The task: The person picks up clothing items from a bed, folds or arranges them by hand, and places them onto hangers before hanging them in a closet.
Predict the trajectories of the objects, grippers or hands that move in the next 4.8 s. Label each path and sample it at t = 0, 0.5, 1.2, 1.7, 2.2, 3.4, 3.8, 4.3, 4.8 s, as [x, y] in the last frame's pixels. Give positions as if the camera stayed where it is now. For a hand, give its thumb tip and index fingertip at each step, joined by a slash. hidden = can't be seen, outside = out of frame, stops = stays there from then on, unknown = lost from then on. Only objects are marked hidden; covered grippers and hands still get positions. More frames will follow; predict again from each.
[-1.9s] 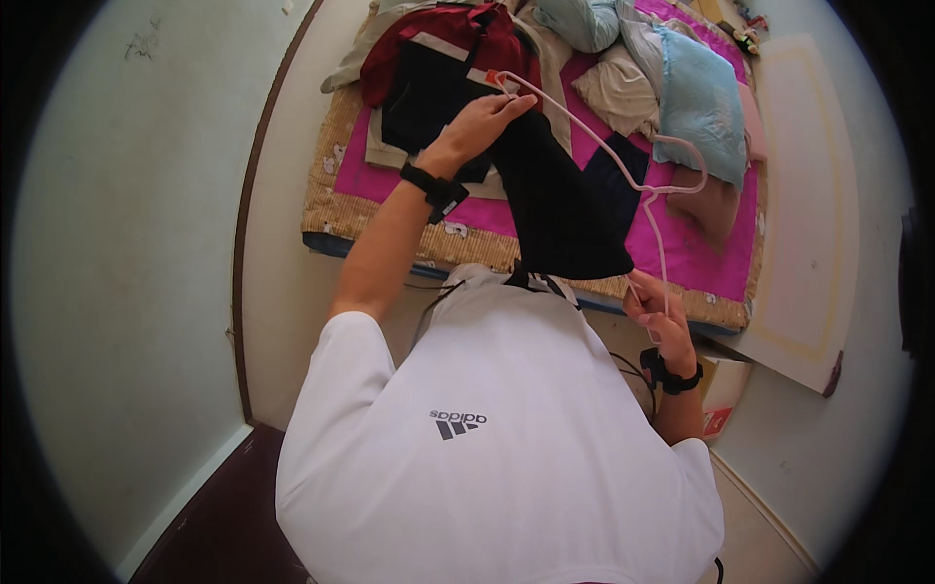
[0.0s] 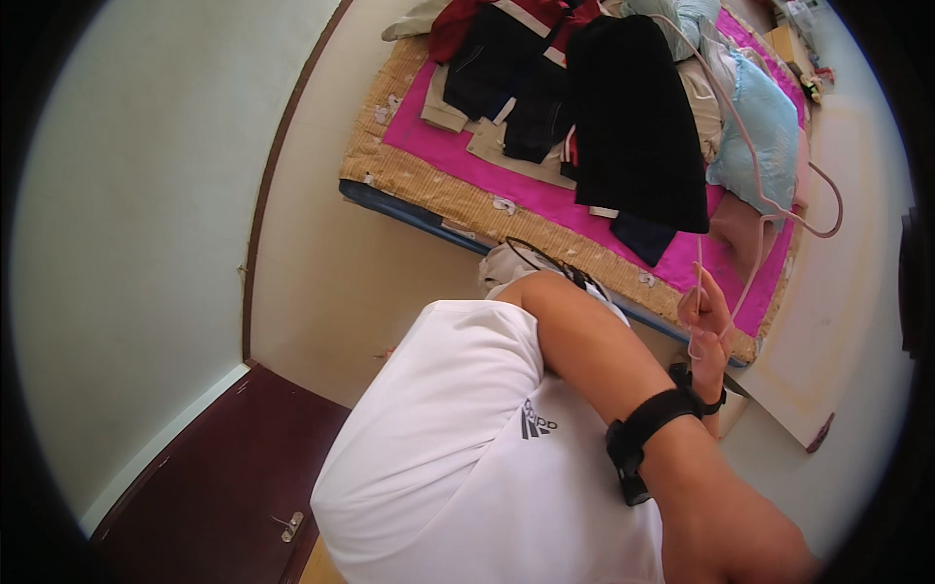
pale pink hanger: [774, 207] [768, 213] [746, 307] [738, 214] [680, 114] [597, 159] [643, 148] [690, 171] [657, 192]
black folded garment: [636, 124] [648, 145] [648, 90] [681, 210] [619, 178] [603, 200] [633, 188] [612, 200] [585, 186]
dark navy shorts: [644, 238] [644, 238] [644, 238] [644, 238] [644, 238] [632, 206] [642, 251] [595, 203] [592, 169]
right hand: [699, 327]/[702, 260] [698, 333]/[702, 271] [710, 358]/[705, 292] [733, 339]/[728, 288] [772, 452]/[783, 445] [684, 187]/[675, 188] [683, 280]/[686, 257] [662, 232]/[649, 212] [672, 170]/[658, 169]

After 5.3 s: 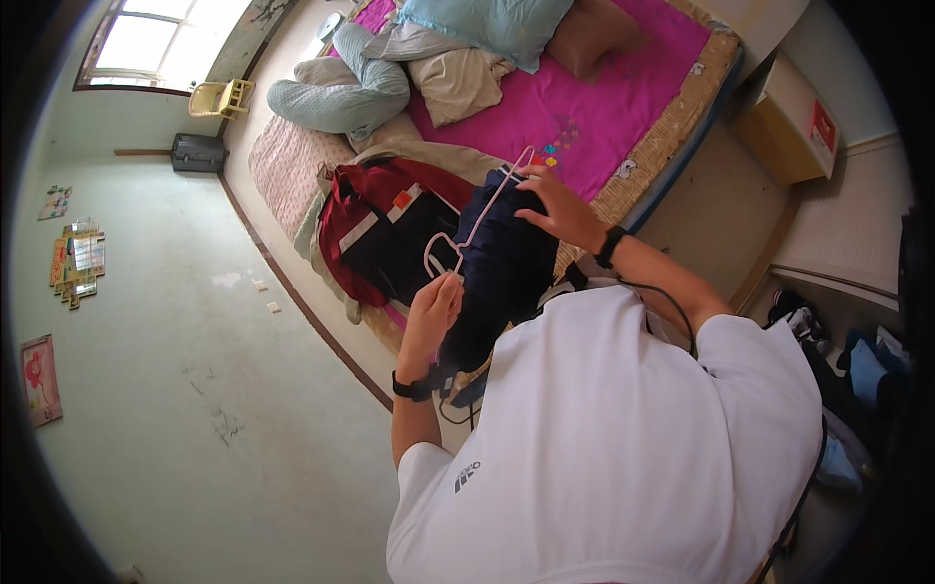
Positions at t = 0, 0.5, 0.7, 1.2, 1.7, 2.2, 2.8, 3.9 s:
pale pink hanger: [466, 244] [428, 248] [414, 255] [467, 237] [485, 234] [529, 207] [754, 216] [765, 479]
black folded garment: [457, 358] [456, 349] [455, 345] [453, 336] [471, 318] [486, 262] [664, 205] [811, 458]
dark navy shorts: [507, 255] [476, 256] [472, 247] [513, 237] [538, 234] [591, 207] [737, 278] [760, 473]
left hand: [452, 277]/[455, 303] [409, 282]/[410, 315] [398, 286]/[399, 316] [447, 268]/[444, 295] [460, 263]/[457, 291] [489, 230]/[487, 244] [726, 175]/[722, 169] [835, 439]/[838, 431]
right hand: [520, 220]/[525, 185] [531, 236]/[524, 203] [516, 228]/[507, 204] [520, 179]/[518, 174] [566, 203]/[566, 181] [637, 186]/[641, 166] [778, 281]/[779, 284] [732, 500]/[724, 497]

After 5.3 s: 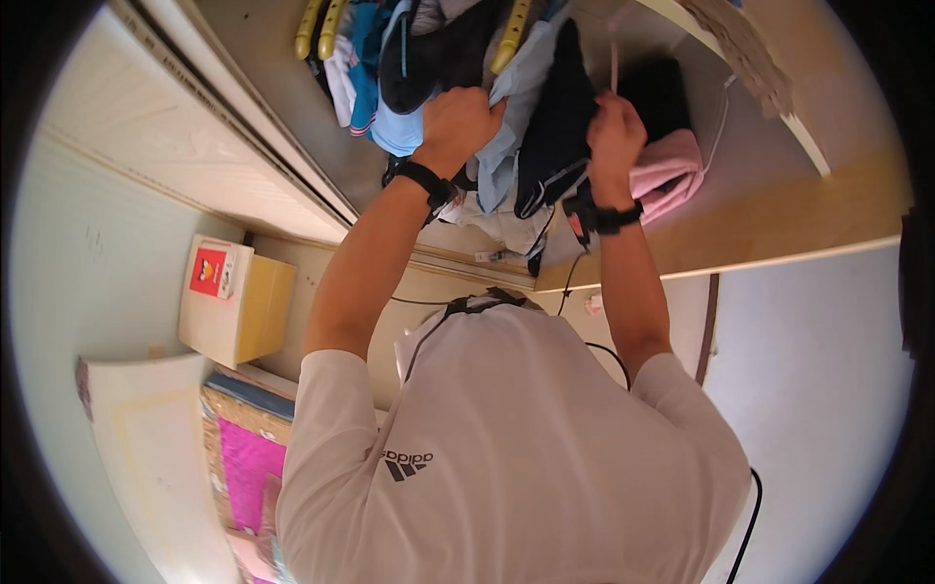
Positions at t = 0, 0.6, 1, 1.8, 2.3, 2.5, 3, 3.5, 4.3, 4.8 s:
pale pink hanger: [614, 66] [693, 107] [641, 69] [604, 22] [608, 63] [608, 63] hidden hidden hidden hidden
black folded garment: [567, 73] [659, 101] [648, 77] [523, 237] [534, 204] [534, 204] hidden hidden hidden hidden
dark navy shorts: [552, 153] [626, 170] [610, 158] [534, 155] [549, 150] [549, 150] hidden hidden hidden hidden
left hand: [511, 101]/[480, 112] [486, 92]/[458, 103] [498, 100]/[463, 107] [549, 120]/[532, 122] [519, 205]/[521, 190] [533, 342]/[583, 315] outside outside [652, 404]/[646, 402] [660, 484]/[653, 483]
right hand: [610, 99]/[599, 98] [682, 146]/[671, 146] [628, 104]/[618, 104] [602, 50]/[593, 56] [626, 148]/[622, 139] [599, 327]/[598, 329] [490, 528]/[484, 524] [398, 517]/[395, 510] [517, 540]/[512, 533] [510, 549]/[506, 543]

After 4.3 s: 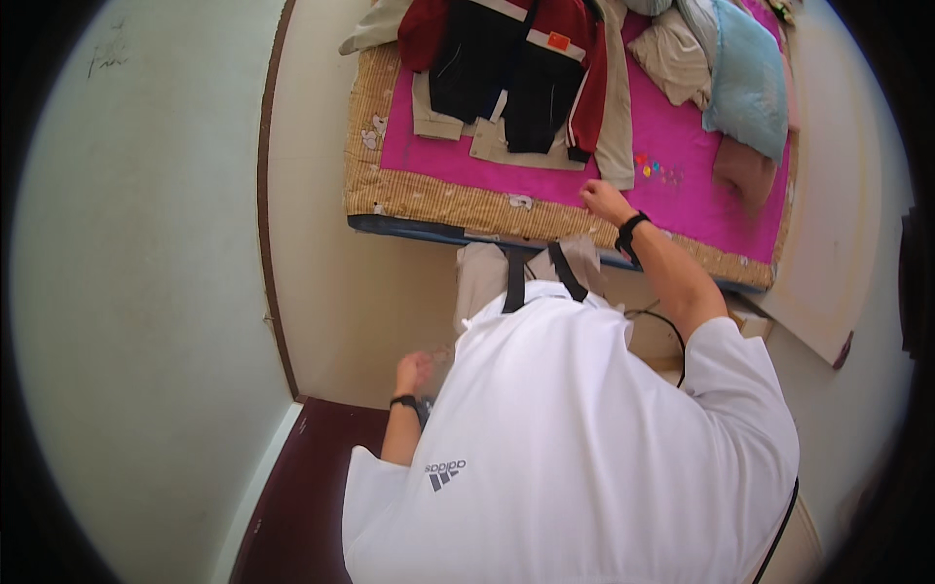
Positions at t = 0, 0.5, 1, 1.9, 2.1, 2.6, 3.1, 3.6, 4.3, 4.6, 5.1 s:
red and black jacket: [504, 70] [504, 70] [502, 57] [531, 73] [598, 116] [689, 146] [754, 178] [803, 237] [808, 245] [807, 290] [793, 249]
bright pink hanger: hidden hidden outside outside [689, 45] [762, 123] [767, 198] [789, 260] [792, 285] [817, 272] [786, 210]
blue pants with white panels: hidden hidden hidden hidden hidden hidden [724, 201] [750, 255] [745, 252] [757, 221] [768, 213]
left hand: [414, 350]/[421, 349] [358, 256]/[366, 250] [500, 328]/[511, 334] [395, 293]/[401, 289] [394, 211]/[396, 207] [648, 101]/[632, 85] [747, 93]/[740, 78] [826, 150]/[830, 139] [824, 185]/[828, 175] [821, 160]/[815, 158] [773, 194]/[774, 193]
right hand: [583, 191]/[583, 194] [580, 156]/[581, 160] [589, 25]/[593, 29] [621, 42]/[623, 43] [699, 92]/[700, 76] [759, 175]/[763, 162] [773, 251]/[776, 242] [791, 299]/[794, 293] [794, 316]/[801, 309] [811, 296]/[812, 294] [804, 243]/[794, 255]

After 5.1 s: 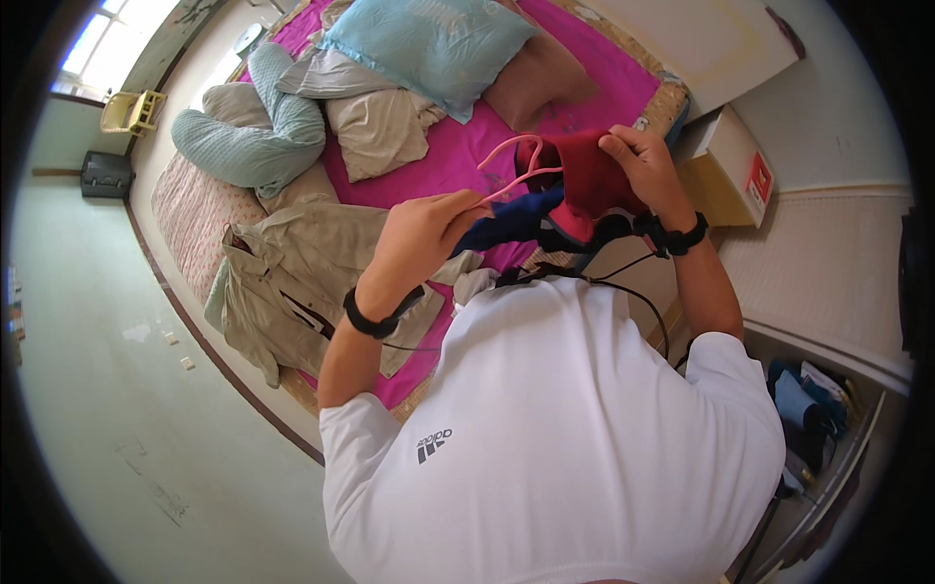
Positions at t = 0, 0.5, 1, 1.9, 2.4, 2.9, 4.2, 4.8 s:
red and black jacket: [592, 182] [563, 152] [485, 120] [478, 81] stops
bright pink hanger: [526, 175] [364, 201] [265, 220] [393, 174] [450, 163] [414, 216] [433, 353] hidden
blue pants with white panels: [511, 222] [380, 224] [314, 220] [444, 183] [631, 76] [639, 59] [401, 144] [341, 158]
left hand: [478, 218]/[483, 206] [323, 243]/[318, 235] [241, 266]/[237, 259] [401, 197]/[409, 196] [448, 189]/[448, 193] [416, 237]/[417, 237] [344, 140]/[362, 117] [304, 193]/[282, 177]
right hand: [600, 140]/[615, 157] [633, 84]/[625, 89] [466, 102]/[464, 95] [472, 177]/[462, 171] [784, 58]/[784, 66] outside [449, 102]/[437, 52] [459, 252]/[421, 251]

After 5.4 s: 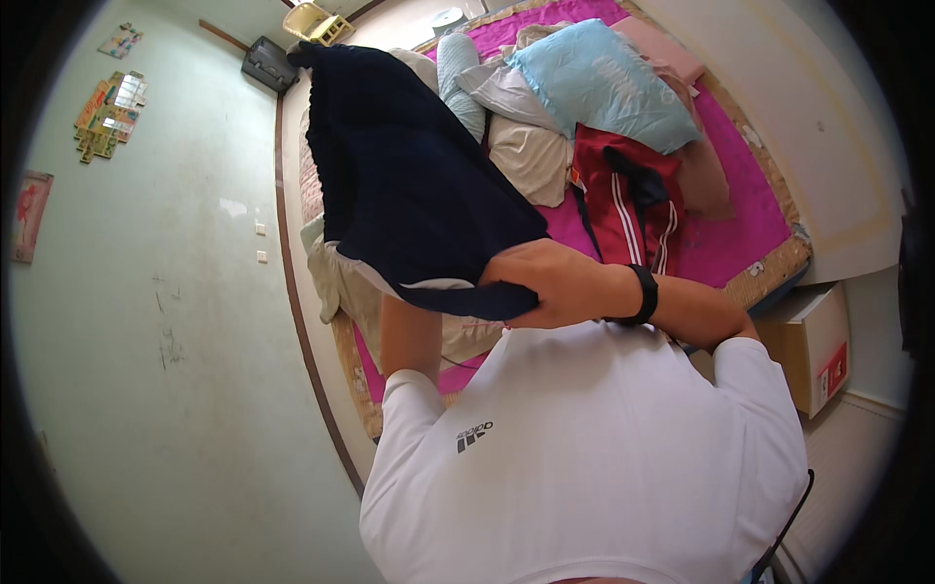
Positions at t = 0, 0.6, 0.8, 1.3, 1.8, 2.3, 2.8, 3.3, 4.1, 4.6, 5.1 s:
blue pants with white panels: [409, 182] [501, 234] [531, 250] [568, 248] [593, 240] [553, 225] [506, 203] [500, 213] [513, 222] [528, 243] [557, 247]
left hand: [346, 173]/[325, 151] [374, 278]/[379, 254] [477, 292]/[496, 299] [537, 250]/[545, 255] [548, 227]/[560, 228] [537, 220]/[539, 206] [501, 200]/[502, 185] [463, 222]/[464, 200] [475, 234]/[492, 193] [525, 214]/[518, 229] [600, 279]/[574, 283]
right hand: [507, 318]/[490, 291] [587, 187]/[578, 165] [569, 212]/[547, 191] [603, 227]/[587, 211] [641, 224]/[643, 206] [565, 239]/[554, 226] [514, 237]/[497, 210] [530, 185]/[520, 159] [524, 231]/[503, 219] [514, 243]/[485, 226] [564, 270]/[556, 263]

